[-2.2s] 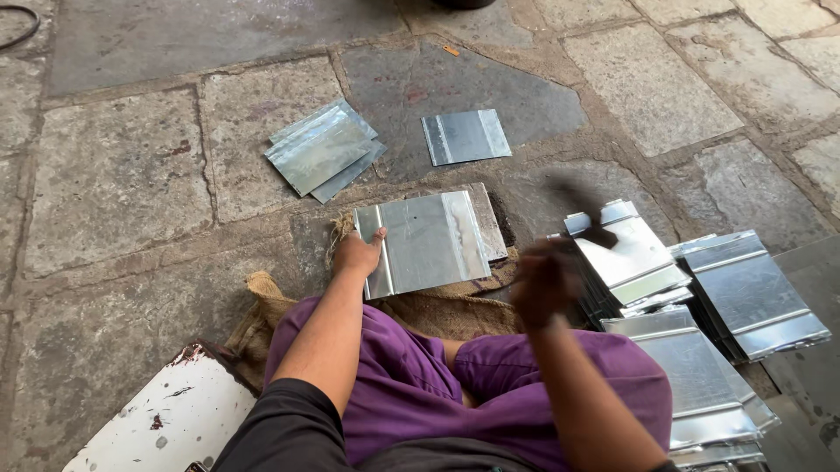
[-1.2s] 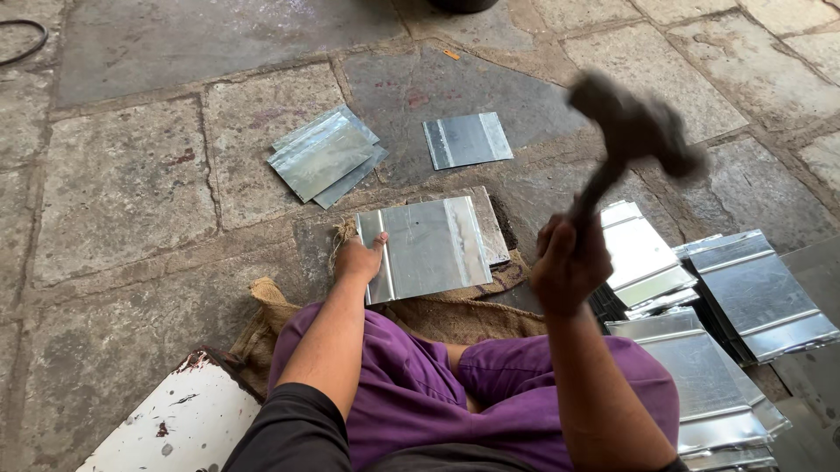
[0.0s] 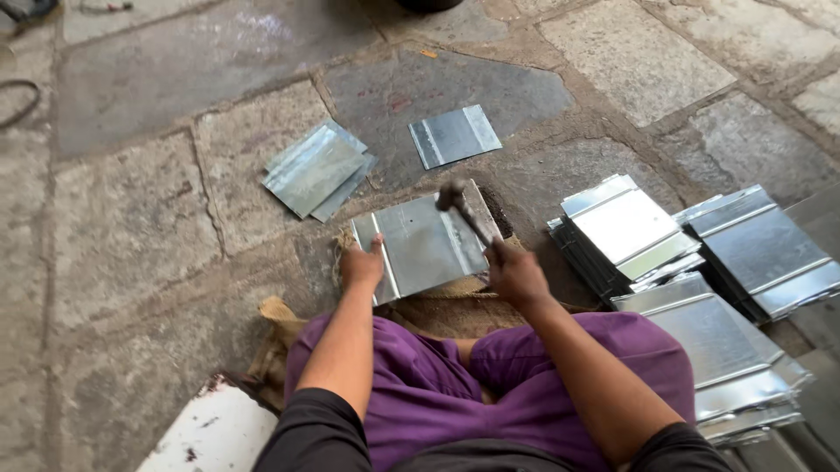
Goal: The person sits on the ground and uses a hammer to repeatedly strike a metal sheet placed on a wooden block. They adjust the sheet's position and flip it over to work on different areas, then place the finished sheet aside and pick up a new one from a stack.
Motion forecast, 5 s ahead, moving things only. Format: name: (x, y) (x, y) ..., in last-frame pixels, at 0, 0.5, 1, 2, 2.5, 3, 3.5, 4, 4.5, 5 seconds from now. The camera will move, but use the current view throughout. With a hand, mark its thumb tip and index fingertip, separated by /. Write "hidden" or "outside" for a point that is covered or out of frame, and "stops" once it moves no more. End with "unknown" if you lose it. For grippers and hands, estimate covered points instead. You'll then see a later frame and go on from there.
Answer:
ball-peen hammer: (470, 220) (490, 214) (490, 221) (500, 232) (492, 234) (506, 227) (535, 222) (529, 198) (472, 236) (514, 199)
ridged metal sheet with a small hole: (419, 246) (419, 241) (415, 238) (402, 231) (402, 231) (404, 232) (430, 228) (428, 232) (412, 225) (413, 226)
left hand: (380, 233)/(363, 247) (377, 229)/(357, 240) (371, 227)/(356, 237) (362, 222)/(347, 237) (364, 225)/(352, 241) (366, 227)/(350, 233) (367, 244)/(394, 224) (386, 233)/(361, 242) (374, 227)/(354, 238) (376, 229)/(356, 241)
right hand: (487, 247)/(492, 232) (502, 251)/(504, 244) (500, 260)/(504, 244) (514, 265)/(522, 253) (512, 268)/(517, 256) (514, 259)/(517, 256) (532, 244)/(525, 255) (534, 239)/(531, 236) (496, 267)/(497, 248) (505, 236)/(504, 227)

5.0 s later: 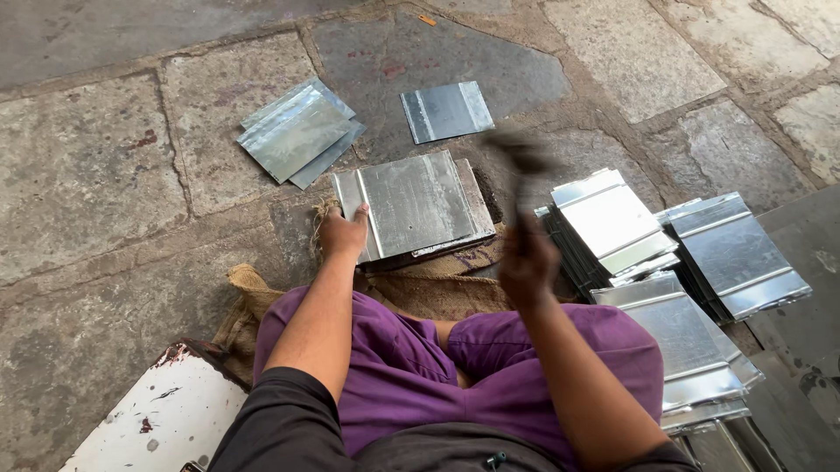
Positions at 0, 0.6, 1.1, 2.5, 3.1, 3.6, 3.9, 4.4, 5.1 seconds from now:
ball-peen hammer: (521, 190) (476, 196) (526, 191) (473, 200) (496, 199) (494, 209) (521, 227) (533, 224) (513, 213)
ridged metal sheet with a small hole: (404, 206) (407, 209) (420, 207) (413, 209) (417, 212) (414, 213) (409, 214) (422, 203) (420, 209)
left hand: (366, 205)/(343, 215) (363, 205)/(347, 214) (357, 218)/(370, 197) (370, 217)/(357, 225) (370, 216)/(356, 220) (368, 218)/(356, 227) (355, 209)/(354, 218) (423, 251)/(421, 266) (403, 205)/(357, 187)
right hand: (508, 227)/(507, 217) (488, 232)/(496, 217) (530, 226)/(532, 221) (498, 220)/(499, 211) (506, 236)/(510, 226) (501, 248)/(507, 242) (517, 251)/(513, 253) (526, 246)/(520, 251) (511, 247)/(509, 244)

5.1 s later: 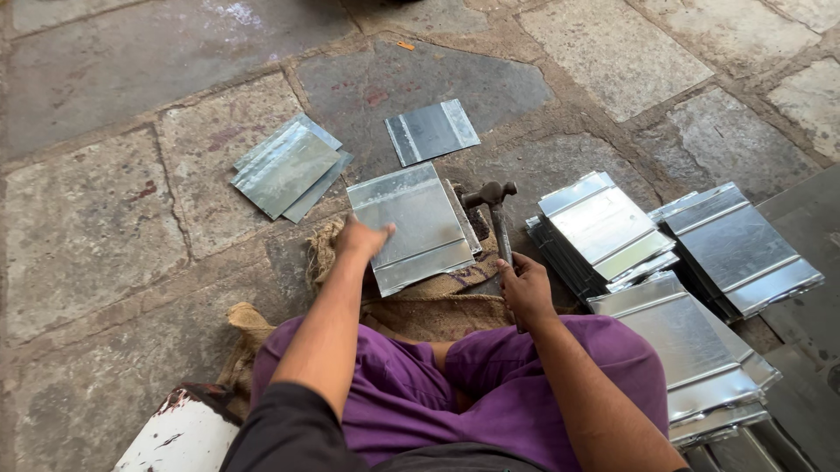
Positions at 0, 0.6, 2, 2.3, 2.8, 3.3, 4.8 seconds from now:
ball-peen hammer: (499, 224) (534, 185) (532, 203) (518, 211) (469, 229) (490, 228) (539, 106)
ridged metal sheet with a small hole: (409, 228) (429, 260) (396, 226) (417, 235) (410, 228) (372, 244) (375, 239)
left hand: (392, 226)/(346, 213) (404, 266)/(375, 228) (377, 241)/(379, 253) (401, 253)/(390, 264) (370, 227)/(349, 223) (336, 232)/(297, 231) (338, 224)/(303, 216)
right hand: (499, 259)/(499, 256) (520, 237)/(532, 216) (526, 243)/(525, 236) (516, 251)/(519, 243) (487, 267)/(495, 251) (491, 253)/(500, 231) (522, 165)/(536, 139)

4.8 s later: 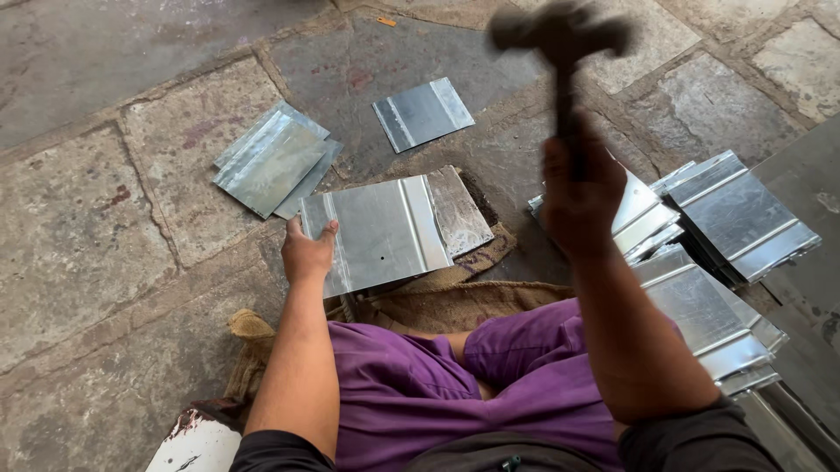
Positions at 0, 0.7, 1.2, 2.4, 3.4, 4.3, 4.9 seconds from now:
ball-peen hammer: (564, 87) (664, 94) (574, 102) (590, 121) (476, 229) (546, 199) (481, 231)
left hand: (336, 223)/(297, 216) (332, 222)/(296, 215) (335, 222)/(306, 213) (328, 222)/(309, 235) stops
right hand: (549, 151)/(560, 122) (582, 169)/(593, 137) (566, 170)/(561, 175) (577, 182)/(577, 174) (494, 246)/(493, 237) (530, 237)/(531, 209) (487, 256)/(492, 249)

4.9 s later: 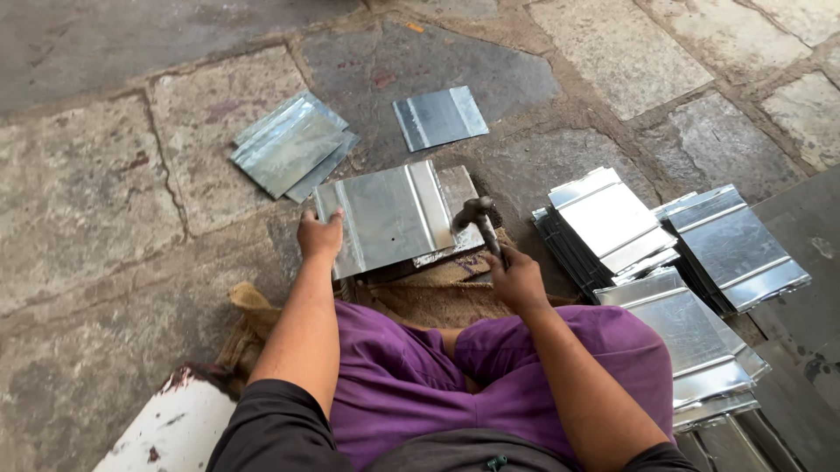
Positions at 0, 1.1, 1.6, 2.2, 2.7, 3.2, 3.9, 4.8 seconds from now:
ball-peen hammer: (487, 232) (539, 222) (519, 210) (499, 199) (511, 199) (545, 197) (474, 217) (566, 185)
ridged metal sheet with a small hole: (385, 219) (421, 230) (396, 228) (390, 244) (386, 245) (389, 245) (387, 244) (385, 237)
left hand: (341, 209)/(321, 214) (345, 223)/(345, 213) (358, 220)/(341, 219) (360, 222)/(311, 217) (356, 222)/(309, 219) (350, 219)/(316, 214) (344, 221)/(324, 211) (338, 214)/(317, 217)
right hand: (489, 256)/(495, 251) (529, 236)/(525, 238) (518, 242)/(523, 226) (489, 215)/(487, 210) (496, 213)/(498, 205) (515, 215)/(515, 207) (484, 228)/(482, 214) (521, 216)/(532, 191)

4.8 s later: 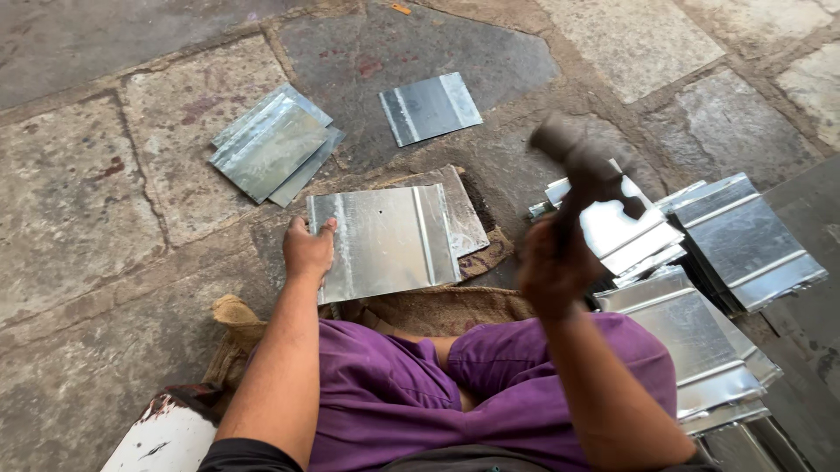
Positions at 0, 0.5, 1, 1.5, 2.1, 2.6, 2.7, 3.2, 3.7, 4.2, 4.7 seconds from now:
ball-peen hammer: (575, 197) (591, 200) (588, 192) (586, 182) (560, 222) (542, 222) (496, 224) (513, 224) (530, 219) stops
ridged metal sheet with a small hole: (383, 243) (385, 241) (384, 244) (383, 237) (383, 235) (380, 235) (380, 232) stops
right hand: (525, 230)/(538, 203) (542, 237)/(555, 213) (546, 233)/(555, 211) (554, 231)/(572, 201) (531, 243)/(538, 226) (517, 245)/(531, 226) (490, 250)/(495, 232) (502, 244)/(507, 224) (511, 244)/(517, 226) (506, 248)/(514, 227) (507, 243)/(507, 227)

